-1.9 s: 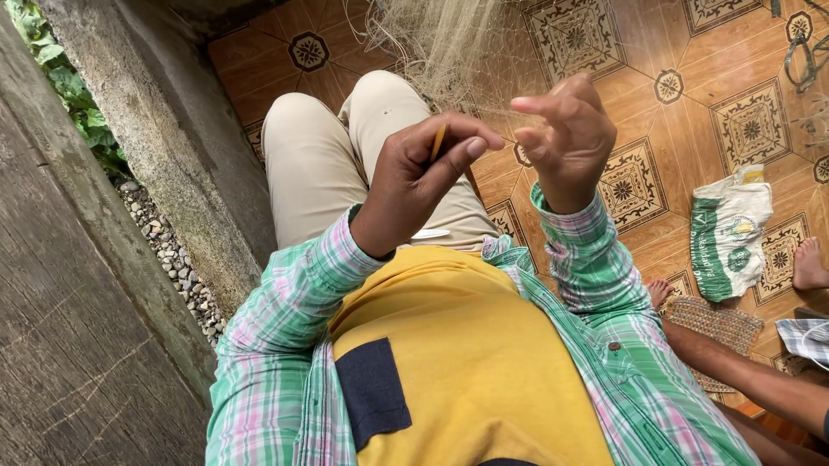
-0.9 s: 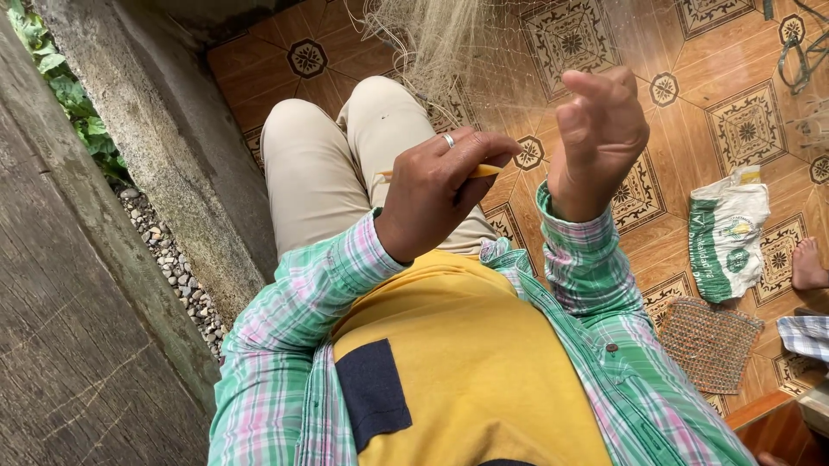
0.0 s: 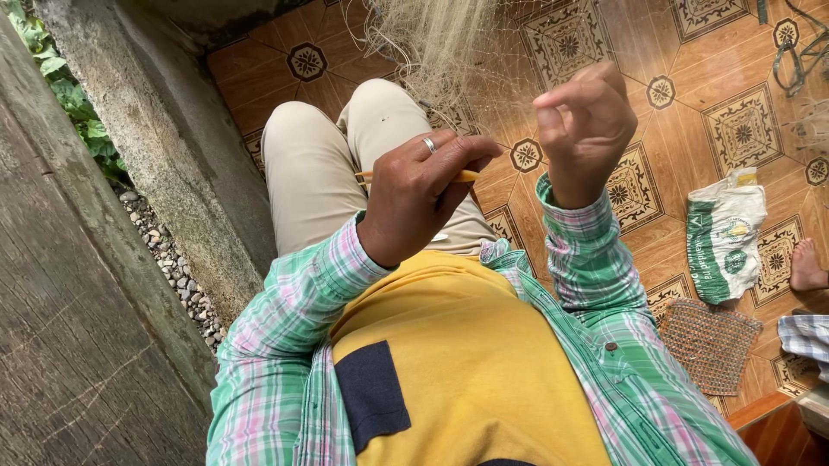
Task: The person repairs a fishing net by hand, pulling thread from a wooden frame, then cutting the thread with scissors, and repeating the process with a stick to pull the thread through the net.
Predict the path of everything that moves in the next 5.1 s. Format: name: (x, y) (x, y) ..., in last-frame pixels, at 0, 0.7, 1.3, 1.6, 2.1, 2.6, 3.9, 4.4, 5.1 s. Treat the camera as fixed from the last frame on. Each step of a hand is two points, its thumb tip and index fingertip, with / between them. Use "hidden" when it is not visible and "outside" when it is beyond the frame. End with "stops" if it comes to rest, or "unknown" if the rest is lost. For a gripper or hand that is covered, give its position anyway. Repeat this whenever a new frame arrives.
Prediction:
yellow netting needle: (427, 176) (462, 170) (458, 194) (452, 192) (445, 183) (437, 134) (465, 117) (443, 94) (440, 91)
pale nylon fishing net: (440, 45) (433, 30) outside (443, 0) (433, 4) (434, 12) (435, 16) (428, 19) (437, 15)
left hand: (476, 158)/(495, 153) (482, 165)/(499, 155) (501, 186)/(522, 169) (504, 180)/(518, 164) (488, 170)/(504, 149) (446, 135)/(461, 118) (490, 114)/(482, 110) (477, 102)/(470, 91) (483, 86)/(491, 92)
right hand: (547, 103)/(548, 107) (535, 87)/(537, 89) (540, 96)/(530, 84) (545, 104)/(534, 100) (570, 105)/(570, 74) (560, 123)/(573, 108) (546, 143)/(535, 160) (551, 131)/(541, 148) (543, 129)/(533, 147)

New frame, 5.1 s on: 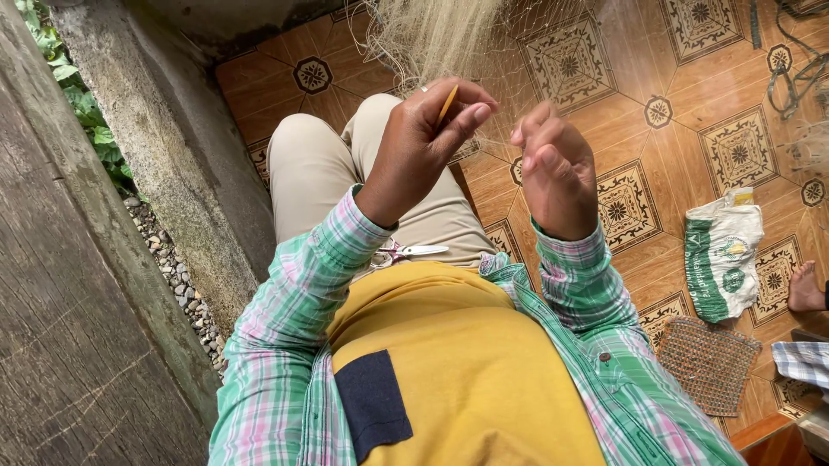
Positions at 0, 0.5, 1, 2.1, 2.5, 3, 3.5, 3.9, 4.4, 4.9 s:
yellow netting needle: (444, 110) (433, 106) (431, 109) (417, 137) (420, 135) (428, 131) (419, 127) (424, 130) stops
pale nylon fishing net: (443, 39) (442, 38) (440, 46) (443, 55) (435, 58) stops
left hand: (486, 107)/(493, 112) (473, 99)/(479, 107) (487, 114)/(484, 118) (459, 124)/(460, 127) (457, 122)/(460, 125) (462, 117)/(465, 126) (455, 116)/(460, 124) (457, 121)/(464, 123) (460, 116)/(465, 124) (461, 116)/(469, 119)
right hand: (543, 149)/(533, 165) (540, 141)/(531, 159) (526, 145)/(521, 164) (536, 141)/(542, 132) (517, 139)/(506, 138) (497, 137)/(499, 136) (495, 143)/(497, 137) (513, 137)/(509, 131) (497, 139)/(502, 137) (521, 142)/(519, 132)

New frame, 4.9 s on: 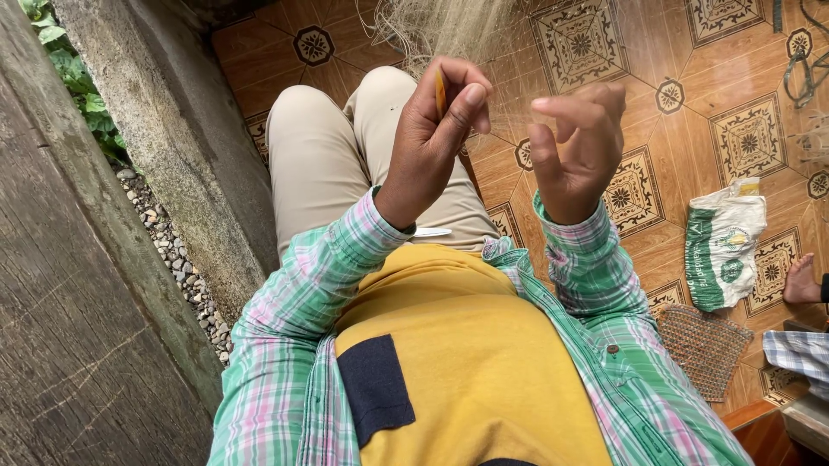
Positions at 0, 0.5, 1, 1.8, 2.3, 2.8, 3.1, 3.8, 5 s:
yellow netting needle: (440, 98) (447, 109) (455, 120) (466, 106) (469, 98) (485, 104) (469, 94) (449, 100) (442, 112)
left hand: (478, 89)/(485, 94) (483, 100)/(492, 100) (491, 108)/(497, 107) (522, 110)/(524, 97) (523, 104)/(518, 107) (512, 119)/(512, 113) (518, 100)/(512, 105) (489, 89)/(493, 88) (475, 98)/(480, 98)
right hand: (538, 121)/(537, 110) (524, 132)/(533, 99) (534, 108)/(533, 109) (548, 110)/(543, 114) (545, 107)/(541, 112) (540, 112)/(537, 118) (545, 113)/(544, 118) (551, 109)/(553, 113) (536, 117)/(508, 110)

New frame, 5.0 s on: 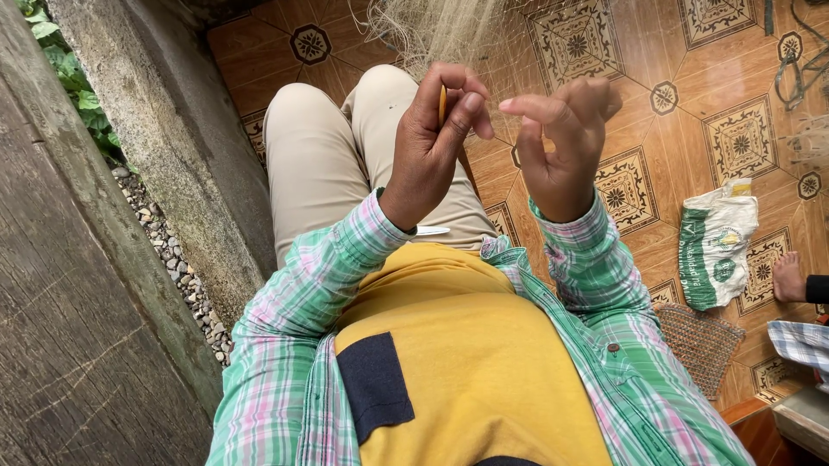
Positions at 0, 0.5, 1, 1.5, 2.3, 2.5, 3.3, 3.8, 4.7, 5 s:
yellow netting needle: (442, 110) (435, 109) (430, 107) (440, 112) (448, 113) (449, 113) (472, 102) (480, 93) (467, 91) (384, 143)
left hand: (476, 96)/(480, 96) (468, 97)/(474, 96) (463, 92)/(468, 91) (473, 95)/(476, 96) (482, 99)/(486, 99) (482, 100)/(486, 99) (522, 97)/(532, 91) (538, 101)/(540, 102) (510, 87)/(514, 86) (395, 111)/(414, 64)
right hand: (536, 115)/(508, 108) (528, 109)/(514, 102) (529, 122)/(526, 100) (509, 141)/(522, 98) (542, 105)/(547, 104) (563, 114)/(545, 119) (551, 114)/(551, 120) (553, 114)/(554, 120) (543, 125)/(552, 122) (532, 118)/(542, 114)

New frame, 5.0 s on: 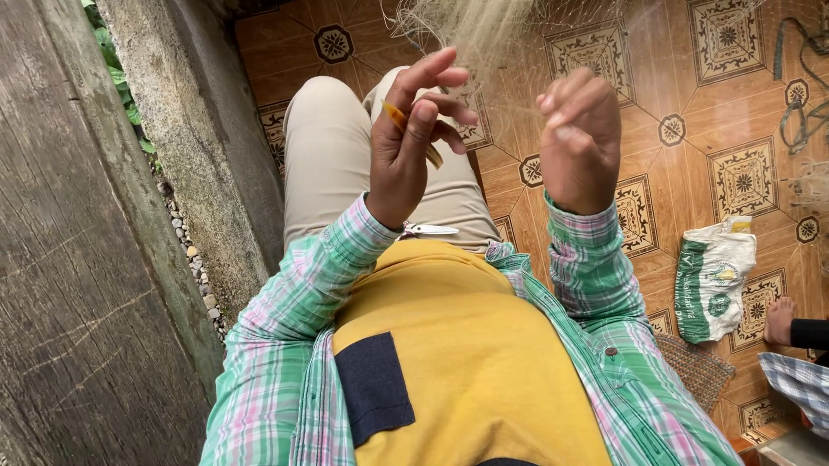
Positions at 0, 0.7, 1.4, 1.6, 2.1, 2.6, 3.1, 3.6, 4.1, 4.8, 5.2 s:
yellow netting needle: (412, 135) (435, 148) (448, 155) (453, 170) (526, 153) (563, 153) (546, 159) hidden hidden hidden hidden
scissors with purple and white handles: (417, 229) (417, 229) (417, 229) (417, 229) (421, 227) (457, 212) (615, 173) (638, 152) (649, 137) (635, 142) (633, 150)
pale nylon fishing net: (479, 28) (467, 47) (472, 40) (471, 39) (477, 35) (490, 36) (501, 28) (504, 25) stops
left hand: (427, 104)/(449, 63) (457, 128)/(456, 111) (432, 182)/(424, 156) (394, 221)/(391, 203) (398, 221)/(402, 219) (417, 235)/(425, 220) (531, 220)/(528, 192) (553, 203)/(546, 173) (535, 189)/(543, 159) (531, 181)/(542, 160) (527, 188)/(539, 169)
right hand: (554, 125)/(564, 122) (520, 120)/(526, 118) (532, 140)/(540, 136) (545, 142)/(549, 139) (621, 132)/(622, 128) (643, 135)/(644, 131) (622, 151)/(626, 148) (615, 161)/(620, 156) (612, 168)/(617, 163) stops

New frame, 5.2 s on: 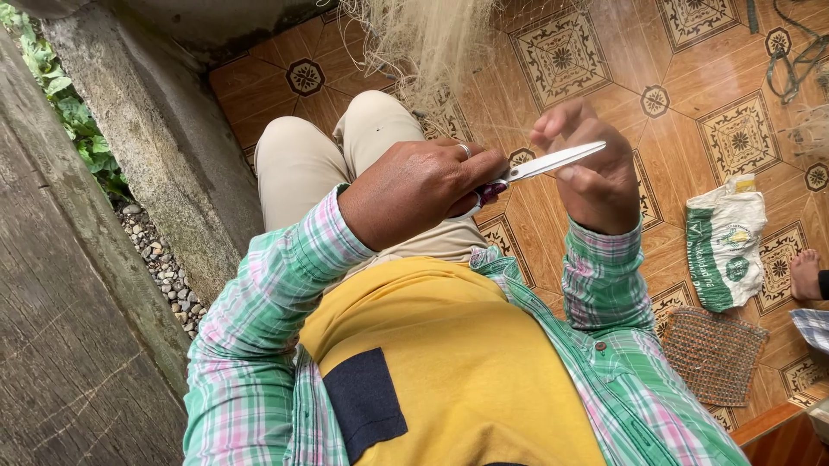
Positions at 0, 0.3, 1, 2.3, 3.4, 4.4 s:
yellow netting needle: hidden (491, 173) (489, 152) (334, 42) (252, 118) (306, 148)
scissors with purple and white handles: (513, 175) (415, 244) hidden (384, 237) stops
pale nylon fishing net: (431, 47) (426, 45) outside outside (392, 8) (408, 13)
left hand: (478, 200)/(484, 181) (397, 253)/(404, 224) (474, 217)/(473, 154) (382, 59)/(380, 59) (277, 117)/(283, 120) (328, 144)/(334, 149)
right hand: (562, 173)/(561, 165) (573, 160)/(573, 153) (509, 164)/(509, 158) (534, 166)/(535, 144) (544, 126)/(558, 108) (553, 125)/(552, 126)

